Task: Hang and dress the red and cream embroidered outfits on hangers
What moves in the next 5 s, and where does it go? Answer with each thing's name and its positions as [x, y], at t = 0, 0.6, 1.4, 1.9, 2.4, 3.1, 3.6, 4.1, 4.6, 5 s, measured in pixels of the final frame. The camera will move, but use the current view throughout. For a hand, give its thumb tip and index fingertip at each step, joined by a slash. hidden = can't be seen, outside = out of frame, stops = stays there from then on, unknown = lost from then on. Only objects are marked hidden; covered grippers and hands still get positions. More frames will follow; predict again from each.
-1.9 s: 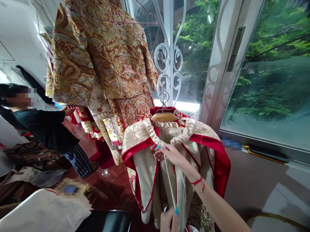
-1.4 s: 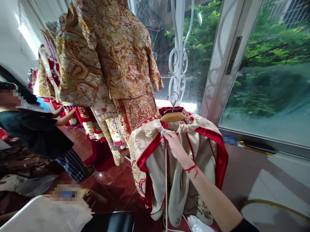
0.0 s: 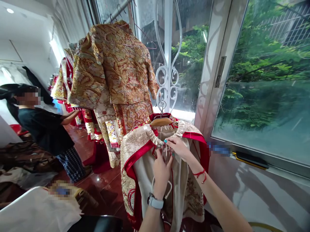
cream skirt with red trim and drawstring: [167, 171] [165, 173] [165, 170] [163, 168] [164, 166] [165, 168] [165, 167] [165, 166] [166, 163] [165, 162]
left hand: [171, 155]/[164, 148] [161, 153]/[161, 163] [164, 139]/[168, 138] [161, 138]/[163, 136] unknown
right hand: [162, 140]/[162, 145] [159, 150]/[156, 145] [167, 140]/[165, 142] [170, 143]/[167, 145] [184, 139]/[184, 146] [167, 143]/[169, 144] [173, 143]/[177, 148] [180, 141]/[180, 145] [171, 131]/[169, 131] [162, 132]/[161, 136]

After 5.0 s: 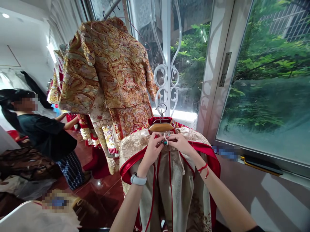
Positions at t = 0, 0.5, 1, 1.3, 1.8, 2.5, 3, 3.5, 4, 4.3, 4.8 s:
left hand: [164, 143]/[170, 139] [152, 149]/[154, 150] [151, 157]/[153, 155] [154, 158]/[154, 160] [154, 163]/[156, 160] [140, 159]/[135, 144] [123, 160]/[125, 140] [122, 168]/[125, 152] [131, 169]/[121, 157] [117, 184]/[119, 169] [120, 179]/[116, 169]
right hand: [164, 141]/[163, 145] [181, 137]/[180, 143] [181, 142]/[186, 144] [187, 143]/[190, 145] [194, 135]/[196, 138] [202, 150]/[202, 130] [201, 140]/[193, 133] [200, 139]/[196, 133] [207, 151]/[206, 136] [211, 152]/[208, 140] [213, 160]/[213, 151]

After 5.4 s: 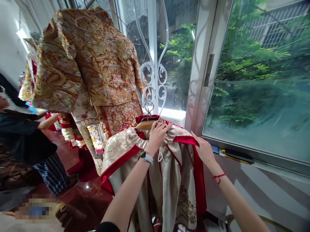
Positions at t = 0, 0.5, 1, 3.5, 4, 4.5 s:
cream skirt with red trim and drawstring: [157, 175] [158, 176] [151, 177] [155, 167] stops
cream and gold embroidered jacket with white lining: [29, 226] [29, 226] [29, 226] hidden hidden [158, 201]
left hand: [166, 130]/[173, 124] [166, 126]/[173, 124] [166, 142]/[170, 132] unknown
right hand: [197, 143]/[191, 132] [195, 150]/[189, 139] [190, 171]/[189, 153] unknown

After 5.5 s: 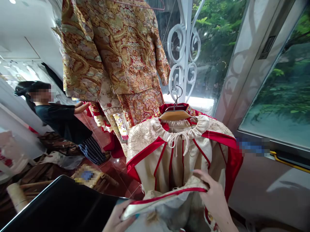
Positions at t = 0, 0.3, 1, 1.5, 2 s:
cream skirt with red trim and drawstring: [182, 162] [182, 162] [192, 165] [188, 165] [189, 161]
cream and gold embroidered jacket with white lining: [167, 209] [137, 208] [111, 178] [132, 144] [134, 153]
left hand: [135, 214]/[132, 202] [110, 192]/[113, 185] [111, 136]/[108, 138] [144, 122]/[147, 123] [150, 142]/[142, 130]
right hand: [203, 189]/[192, 172] [212, 141]/[214, 127] [213, 126]/[207, 125] [212, 132]/[205, 125] [207, 134]/[202, 128]

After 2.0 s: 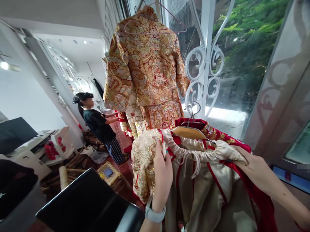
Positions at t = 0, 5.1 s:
cream and gold embroidered jacket with white lining: [148, 164] [159, 171]
left hand: [164, 156]/[158, 142] [155, 143]/[159, 140]

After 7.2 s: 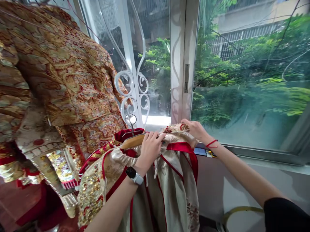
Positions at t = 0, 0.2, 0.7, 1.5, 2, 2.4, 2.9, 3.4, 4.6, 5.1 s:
cream skirt with red trim and drawstring: [157, 187] [159, 185] [160, 184] [136, 215] [136, 215] [136, 215] [136, 215] [136, 215] [136, 215] hidden
cream and gold embroidered jacket with white lining: [140, 158] [145, 150] [153, 153] [161, 173] [163, 176] [169, 176] [163, 170] [160, 165] [139, 166] [134, 198]
left hand: [161, 142]/[166, 136] [160, 141]/[163, 138] [160, 141]/[161, 137] [158, 158]/[152, 146] [147, 146]/[144, 135] [154, 154]/[154, 142] [117, 151]/[115, 139] [100, 149]/[102, 151] [105, 221]/[91, 208] [156, 211]/[150, 198]
right hand: [186, 129]/[182, 125] [197, 130]/[187, 125] [216, 160]/[208, 146] [197, 175]/[196, 163] [220, 176]/[217, 173] [191, 216]/[199, 204] [196, 205]/[191, 187] [156, 155]/[144, 144] [187, 183]/[187, 168] [182, 210]/[172, 200]

